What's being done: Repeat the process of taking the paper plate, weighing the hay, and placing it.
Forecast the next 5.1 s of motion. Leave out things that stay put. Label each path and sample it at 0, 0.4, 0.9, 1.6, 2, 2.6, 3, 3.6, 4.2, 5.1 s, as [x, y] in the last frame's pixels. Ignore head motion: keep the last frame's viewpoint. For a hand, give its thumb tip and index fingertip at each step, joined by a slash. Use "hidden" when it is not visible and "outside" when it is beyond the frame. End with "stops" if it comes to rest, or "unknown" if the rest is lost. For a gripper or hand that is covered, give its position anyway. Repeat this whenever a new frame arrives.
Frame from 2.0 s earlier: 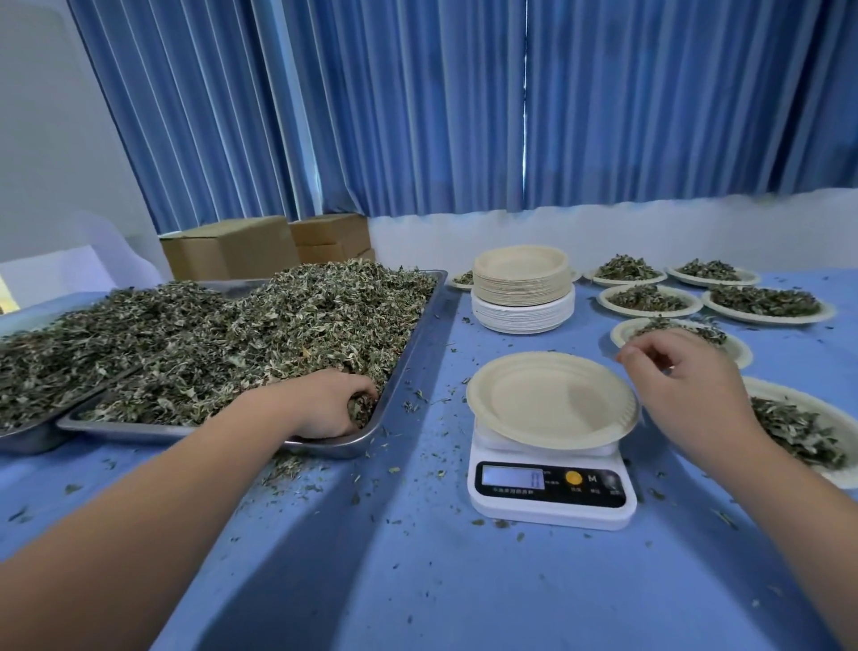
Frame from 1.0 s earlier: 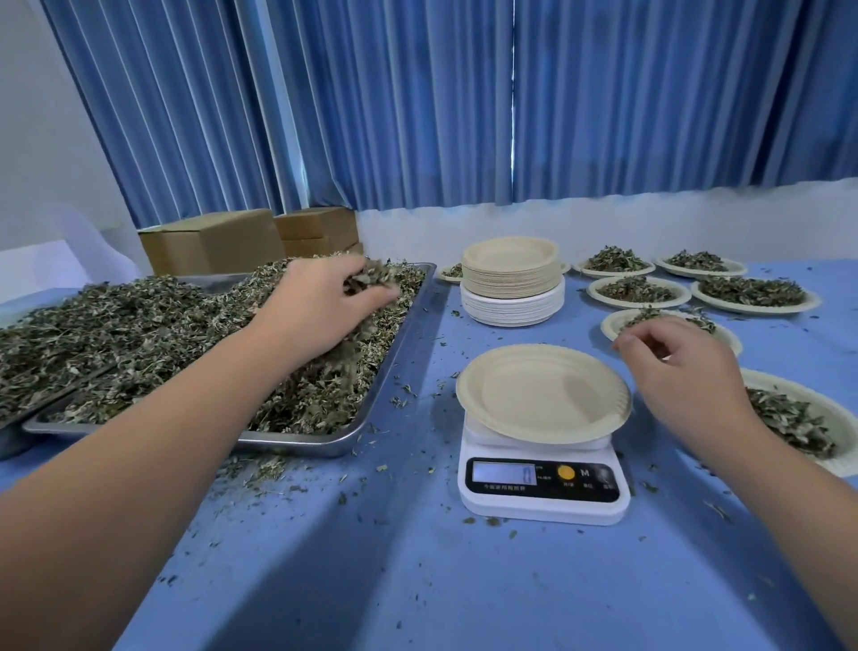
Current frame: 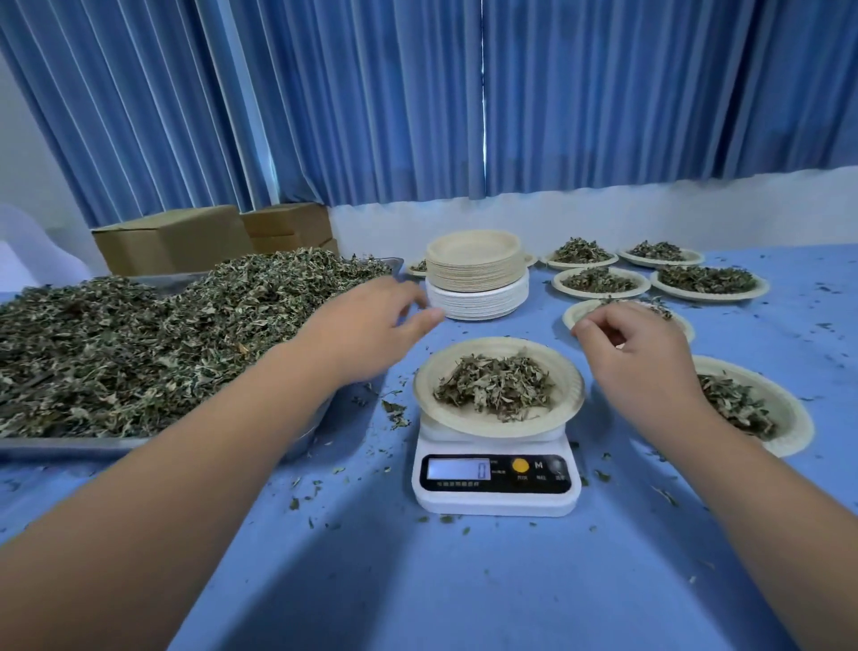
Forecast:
handful of dried leaves: hidden hidden hidden [313, 381] [295, 350] [337, 294] [483, 305] [491, 359] hidden hidden
left hand: [439, 308]/[427, 306] [323, 361]/[310, 368] [338, 366]/[313, 345] [340, 376]/[293, 405] [313, 355]/[316, 358] [365, 283]/[339, 312] [515, 311]/[490, 308] [487, 281]/[477, 308] [411, 333]/[418, 326] [504, 353]/[501, 343]

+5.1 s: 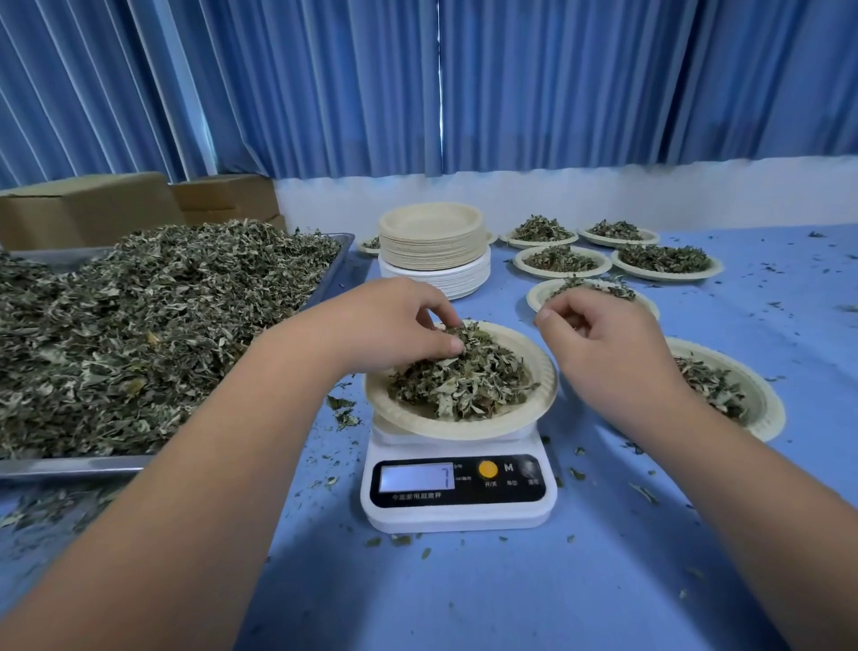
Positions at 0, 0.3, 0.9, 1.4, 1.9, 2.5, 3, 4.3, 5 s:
beige paper plate: [461, 380] [461, 380] [461, 380] [510, 314] [709, 257] [749, 300] [717, 302] stops
left hand: [470, 339]/[466, 328] [465, 340]/[462, 322] [372, 324]/[357, 361] [415, 276]/[424, 280] [558, 255]/[568, 250] [567, 280]/[587, 272] [557, 277]/[576, 271] [374, 330]/[387, 344] [366, 322]/[369, 348]
right hand: [542, 310]/[536, 333] [549, 309]/[541, 331] [554, 319]/[574, 378] [580, 308]/[579, 316] [775, 288]/[787, 285] [806, 310]/[805, 318] [785, 321]/[789, 322] [430, 236]/[433, 201] [433, 217]/[434, 238]

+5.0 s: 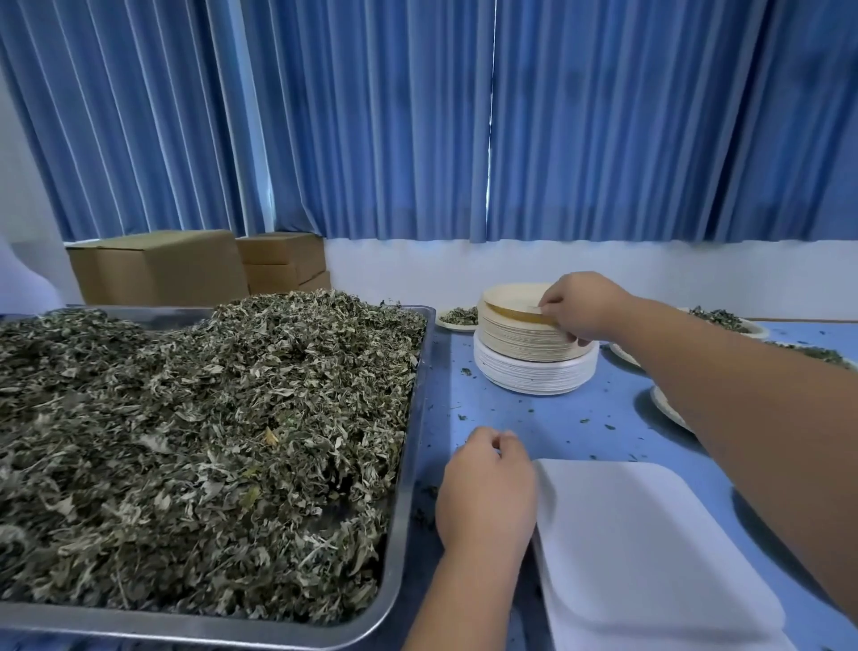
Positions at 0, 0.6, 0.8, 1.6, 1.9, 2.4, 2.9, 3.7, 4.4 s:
beige paper plate: [531, 301] [603, 330] [621, 398] [632, 507] [635, 525] [635, 523] [648, 528] stops
left hand: [500, 429]/[507, 463] [495, 402]/[519, 403] [498, 402]/[516, 390] [517, 460]/[515, 441] [507, 448]/[513, 449] [491, 448]/[498, 463] [495, 443]/[499, 468] [387, 477]/[331, 493] [453, 508]/[410, 470]
right hand: [553, 307]/[552, 328] [673, 343]/[655, 355] [718, 408]/[709, 433] [715, 487]/[690, 459] [710, 484]/[681, 443] [717, 452]/[701, 442] [734, 446]/[724, 444] [731, 440]/[716, 439] [741, 439]/[721, 437]

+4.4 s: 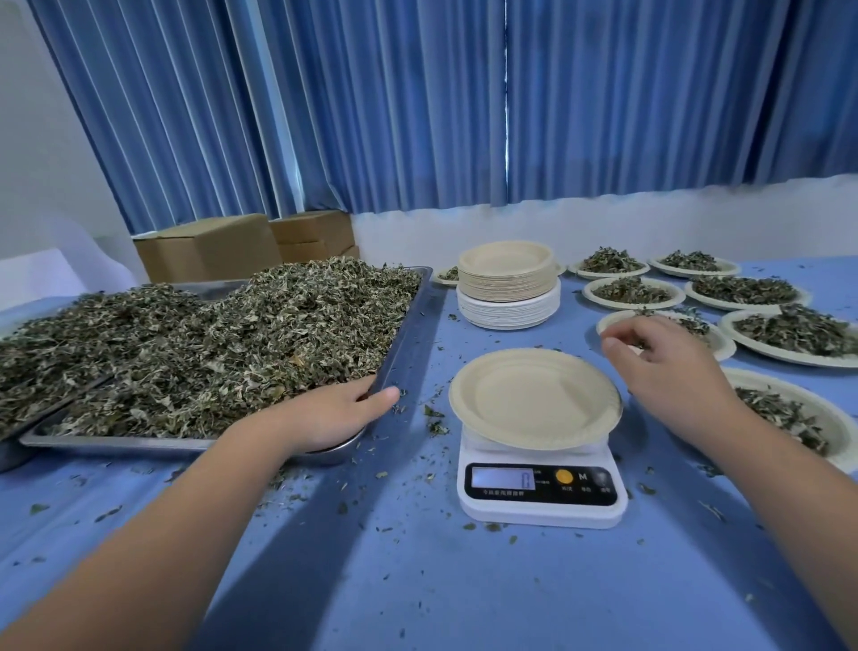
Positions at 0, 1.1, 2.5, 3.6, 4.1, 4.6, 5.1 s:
handful of dried leaves: hidden [342, 351] [544, 403] [544, 403] hidden hidden hidden
handful of dried leaves: hidden hidden [367, 369] [446, 315] [517, 372] hidden hidden
left hand: [400, 387]/[386, 377] [380, 335]/[363, 366] [353, 390]/[381, 346] [452, 299]/[465, 298] [516, 306]/[515, 298] [482, 330]/[514, 345] [481, 332]/[516, 348]

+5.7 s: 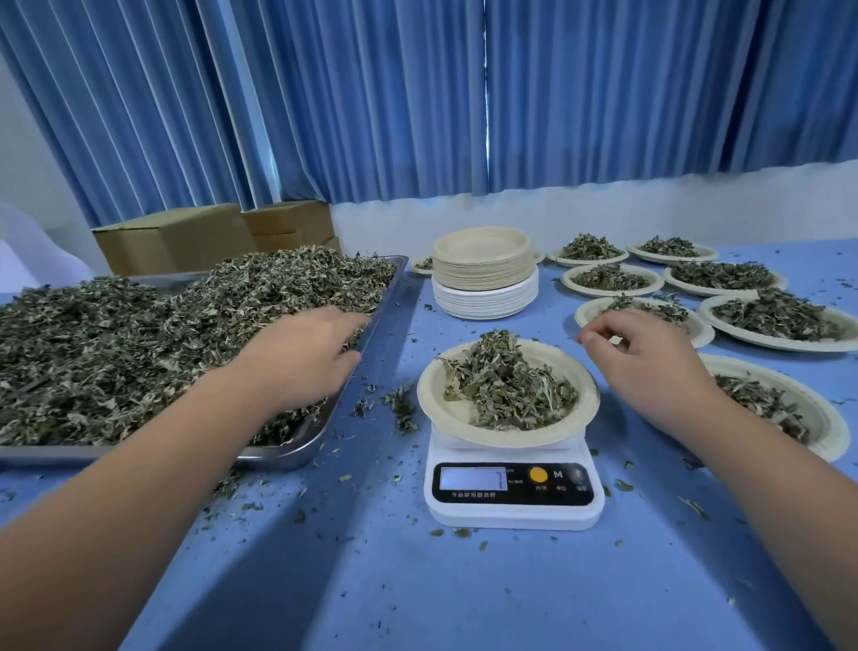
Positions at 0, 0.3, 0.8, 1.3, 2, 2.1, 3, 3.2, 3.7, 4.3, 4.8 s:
beige paper plate: [508, 391] [508, 391] [508, 391] [508, 391] [508, 391] [508, 391] [508, 391] [508, 391] [505, 393] [710, 366] outside
left hand: [360, 346]/[368, 310] [400, 402]/[421, 390] [412, 417]/[418, 412] [366, 344]/[374, 350] [373, 406]/[366, 408] [369, 396]/[368, 400] [304, 352]/[318, 352] [342, 335]/[350, 337] [425, 365]/[435, 368] [619, 331]/[635, 323] [669, 411]/[710, 396]
right hand: [590, 331]/[576, 340] [588, 332]/[578, 342] [588, 334]/[580, 349] [588, 333]/[580, 347] [587, 332]/[580, 348] [588, 333]/[581, 349] [589, 333]/[581, 349] [584, 334]/[576, 350] [581, 329]/[605, 378] [820, 349]/[811, 371] outside

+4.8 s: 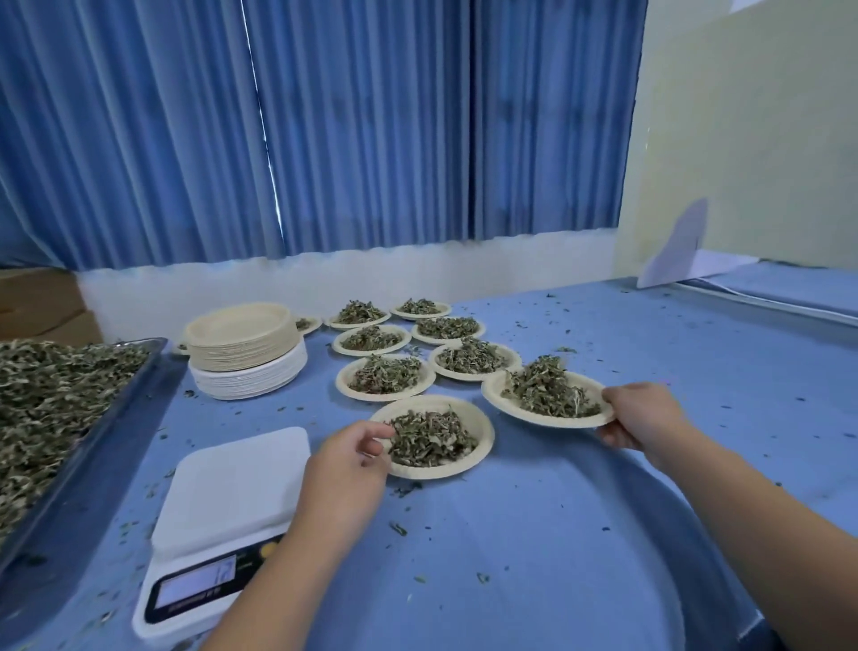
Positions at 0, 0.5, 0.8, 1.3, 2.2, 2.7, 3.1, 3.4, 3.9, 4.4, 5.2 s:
beige paper plate: [550, 397] [535, 408] [530, 401] stops
beige paper plate: [239, 323] [239, 323] [239, 323] [239, 323] [218, 322] [206, 318] [197, 425] [233, 459] [245, 475] [253, 473] [253, 473]
left hand: [381, 454]/[399, 436] [385, 451]/[392, 434] [349, 429]/[368, 410] [141, 484]/[168, 463] [158, 482]/[173, 477] [153, 486]/[171, 476] [114, 449]/[146, 452] [136, 459]/[152, 468] [148, 478]/[171, 479] [142, 481]/[157, 484] [110, 453]/[122, 458]
right hand: [612, 402]/[601, 412] [597, 394]/[597, 426] [573, 375]/[576, 402] [333, 354]/[338, 369] [243, 331]/[234, 341] [235, 306]/[240, 324] [249, 411]/[247, 411] [291, 437]/[272, 433] [290, 441]/[268, 410] [325, 406]/[323, 405] [312, 415]/[309, 417]

